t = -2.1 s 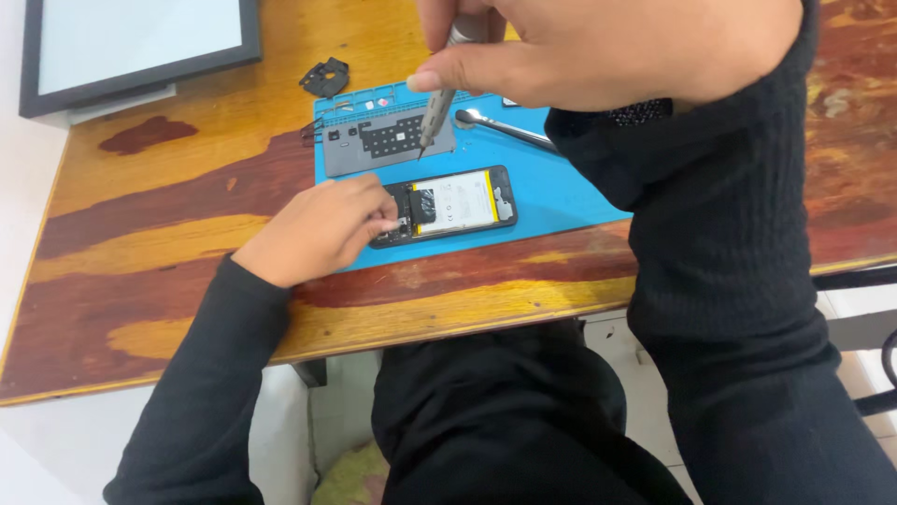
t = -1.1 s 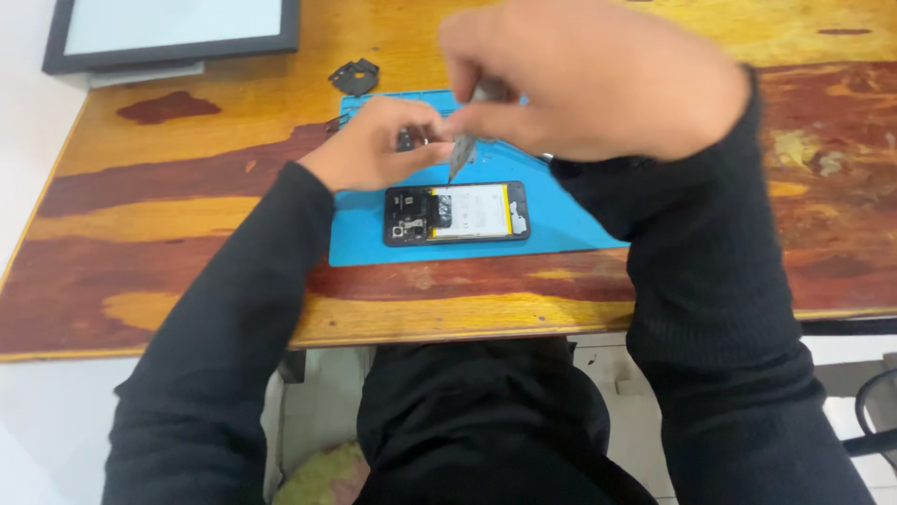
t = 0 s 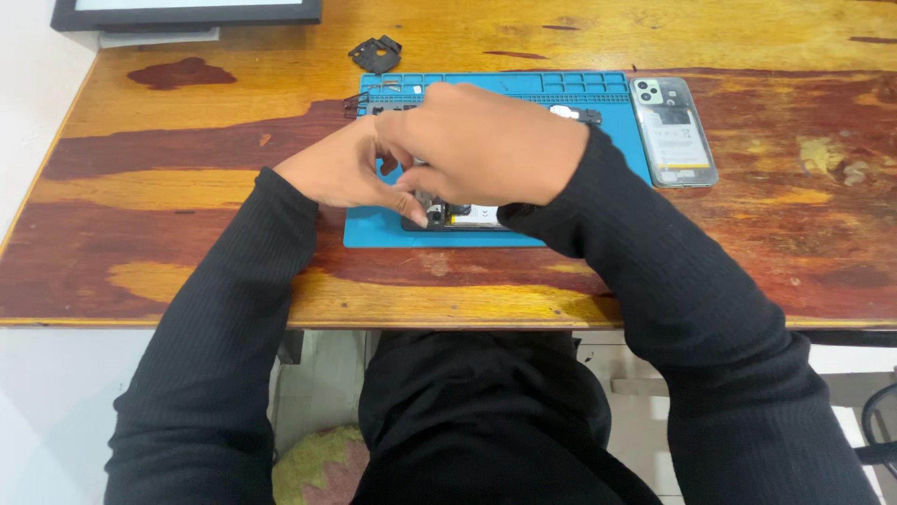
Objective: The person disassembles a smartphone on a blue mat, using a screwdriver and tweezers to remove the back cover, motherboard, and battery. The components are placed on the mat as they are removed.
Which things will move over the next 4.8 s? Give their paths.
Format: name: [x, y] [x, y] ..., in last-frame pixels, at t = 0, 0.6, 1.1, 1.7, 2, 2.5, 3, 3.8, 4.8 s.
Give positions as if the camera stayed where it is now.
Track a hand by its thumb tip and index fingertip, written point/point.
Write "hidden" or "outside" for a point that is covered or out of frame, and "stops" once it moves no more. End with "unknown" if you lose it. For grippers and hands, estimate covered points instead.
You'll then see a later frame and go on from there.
left hand: [419, 223]/[418, 198] [409, 209]/[404, 189] [410, 221]/[420, 195] [412, 220]/[411, 198] [411, 209]/[416, 180] [420, 194]/[420, 163] [418, 192]/[419, 160] [409, 163]/[410, 150] [440, 240]/[437, 182]
right hand: [408, 186]/[403, 155] [395, 184]/[394, 150] [395, 189]/[390, 151] [396, 197]/[386, 147] [425, 161]/[443, 134] [520, 61]/[543, 33] unknown

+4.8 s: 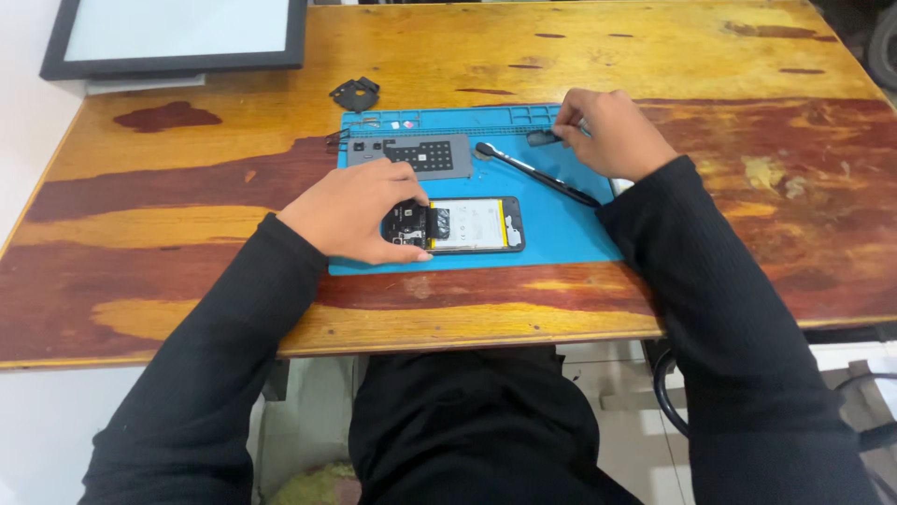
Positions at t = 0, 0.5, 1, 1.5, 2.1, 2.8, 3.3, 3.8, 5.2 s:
opened black smartphone: [454, 226] [448, 225] [444, 214] [444, 182] [406, 165] [348, 140] [385, 170] [397, 178] [416, 236]
black cleaning brush: [540, 175] [540, 175] [540, 175] [540, 175] [533, 173] [525, 170] [579, 144] [575, 141] hidden
left hand: [423, 260]/[417, 207] [414, 261]/[413, 206] [406, 244]/[419, 202] [413, 188]/[415, 162] [390, 138]/[417, 155] [332, 90]/[374, 140] [360, 109]/[427, 146] [366, 113]/[439, 158] [460, 191]/[462, 178]
right hand: [559, 133]/[561, 126] [470, 266]/[449, 218] [466, 236]/[461, 203] [474, 202]/[464, 183] [496, 133]/[487, 176] [518, 174]/[525, 162] [564, 129]/[565, 126] [561, 122]/[560, 120] [546, 140]/[552, 131]

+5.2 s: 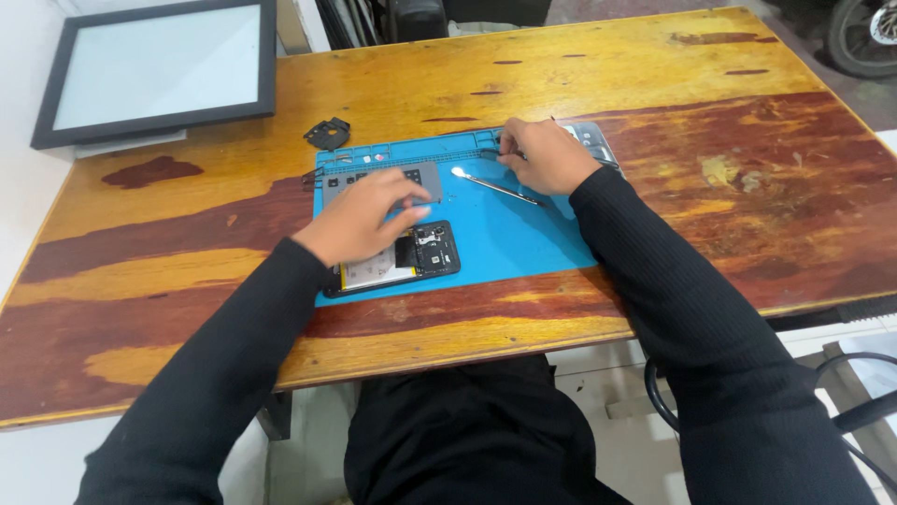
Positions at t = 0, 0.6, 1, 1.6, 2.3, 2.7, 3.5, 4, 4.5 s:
metal tweezers: [498, 188] [509, 196] [510, 191] [349, 161] [333, 171] [333, 168] [322, 173] stops
small black speaker module: [493, 153] [521, 108] [501, 108] [468, 147] [445, 171] [455, 170] [448, 193] [447, 208] [476, 152]
gray phone back cover: [384, 185] [384, 185] [384, 185] [358, 213] [330, 208] [334, 206] [339, 203] [343, 201] [349, 199]
left hand: [425, 216]/[427, 204] [484, 190]/[482, 186] [479, 181]/[488, 179] [360, 212]/[340, 169] [338, 229]/[313, 191] [337, 225]/[306, 199] [336, 226]/[305, 199] [338, 227]/[306, 201] [336, 232]/[315, 194]
right hand: [506, 161]/[510, 152] [522, 120]/[531, 112] [504, 118]/[515, 111] [479, 156]/[476, 146] [461, 178]/[454, 169] [465, 164]/[468, 165] [463, 201]/[458, 191] [466, 216]/[457, 204] [489, 161]/[488, 156]

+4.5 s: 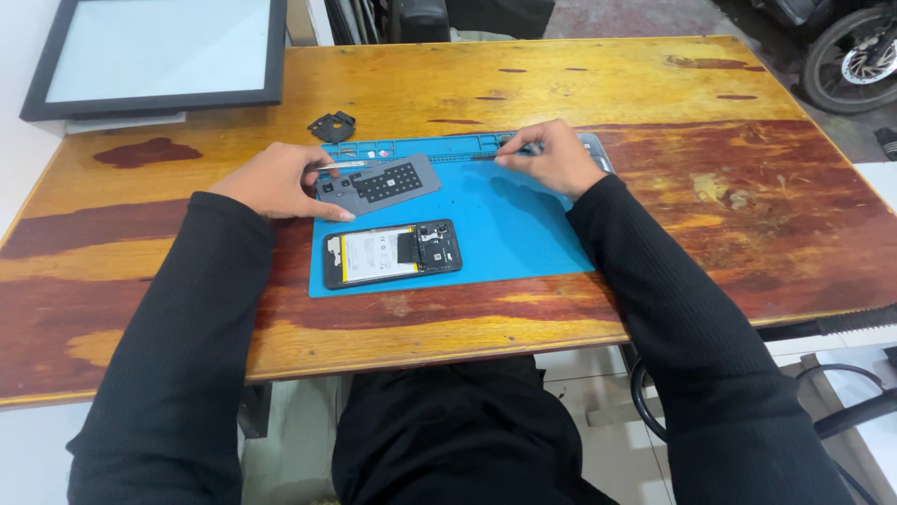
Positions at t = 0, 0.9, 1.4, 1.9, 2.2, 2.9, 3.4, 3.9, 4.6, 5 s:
metal tweezers: [341, 166] [348, 171] [350, 179] [353, 173] [354, 172] [366, 171] [395, 158] [413, 149] [488, 138] [475, 147]
gray phone back cover: [380, 187] [389, 190] [394, 195] [388, 199] [394, 188] [399, 184] [414, 183] stops
left hand: [347, 224]/[327, 186] [354, 225]/[342, 183] [361, 225]/[357, 179] [358, 225]/[349, 180] [364, 207]/[355, 172] [365, 201]/[357, 165] [382, 171]/[390, 159] [430, 177]/[431, 172] [412, 288]/[406, 222] [418, 291]/[403, 224]
right hand: [501, 166]/[500, 161] [505, 155]/[507, 157] [500, 162]/[501, 159] [506, 148]/[504, 144] [507, 148]/[504, 146] [505, 166]/[503, 155] [460, 180]/[464, 157] [439, 183]/[441, 166] [509, 138]/[514, 142] [491, 149]/[497, 159]

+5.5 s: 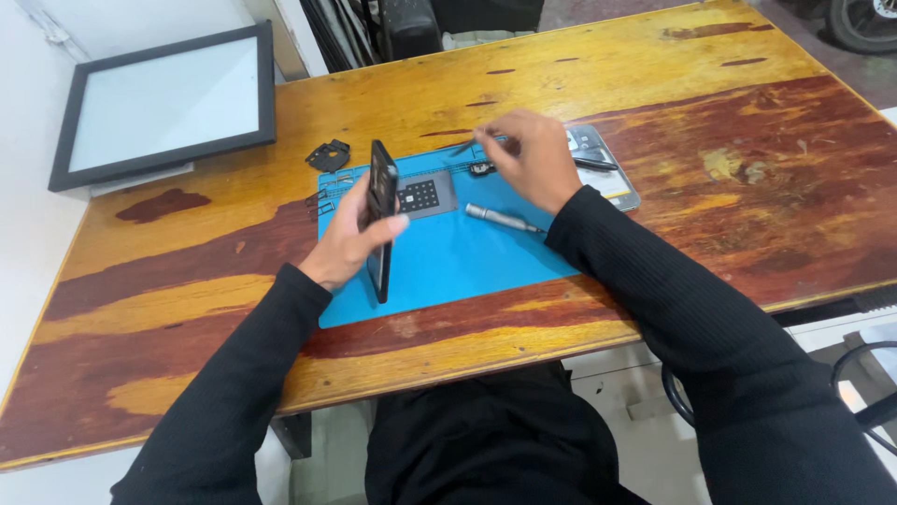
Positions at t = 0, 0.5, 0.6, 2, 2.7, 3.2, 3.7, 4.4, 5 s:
metal tweezers: [476, 142] [439, 191] [453, 181] [408, 168] [387, 172] [370, 176] [370, 176] [372, 181] [372, 173]
left hand: [402, 219]/[398, 195] [355, 168]/[383, 200] [333, 167]/[368, 199] [334, 171]/[368, 203] [333, 172]/[374, 203] [333, 171]/[372, 208] [340, 171]/[380, 202] [338, 169]/[384, 195] [334, 168]/[380, 198]
right hand: [484, 136]/[486, 133] [424, 192]/[425, 189] [436, 211]/[461, 206] [416, 180]/[413, 175] [368, 179]/[367, 180] [370, 183]/[374, 185] [372, 180]/[374, 187] [375, 191]/[381, 195] [402, 300]/[378, 155]

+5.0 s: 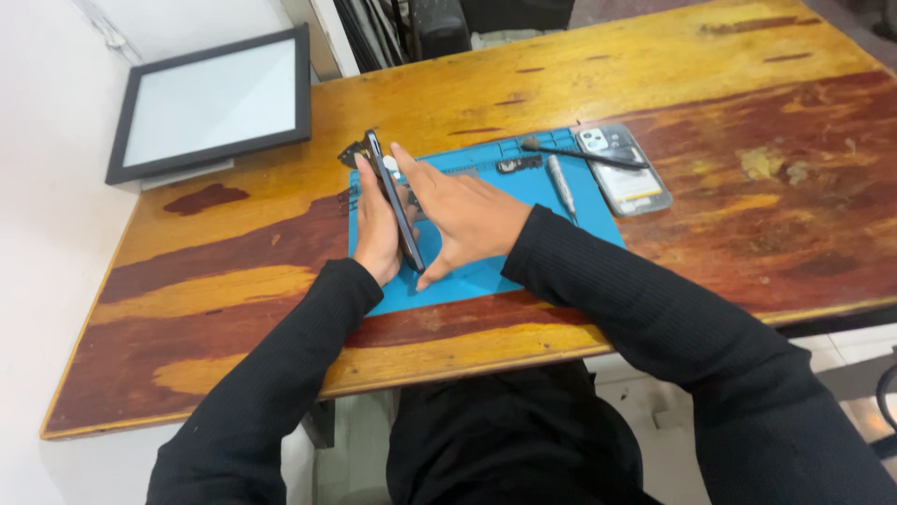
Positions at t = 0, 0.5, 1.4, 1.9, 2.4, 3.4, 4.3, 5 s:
opened black smartphone: [394, 202] [389, 178] [358, 167] [361, 166] [359, 162] [368, 170] [364, 169] [355, 160]
metal tweezers: [395, 167] [407, 193] [393, 223] [397, 220] [398, 218] [401, 213] [395, 228] [398, 228]
left hand: [358, 162]/[403, 192] [357, 146]/[397, 171] [335, 144]/[368, 176] [331, 140]/[363, 180] [328, 137]/[362, 177] [346, 145]/[374, 163] [342, 148]/[376, 155] [329, 145]/[363, 164]
right hand: [422, 291]/[401, 149] [406, 277]/[411, 203] [371, 256]/[420, 255] [372, 250]/[406, 253] [380, 251]/[404, 248] [402, 215]/[414, 248] [377, 261]/[404, 252] [378, 255]/[402, 242]

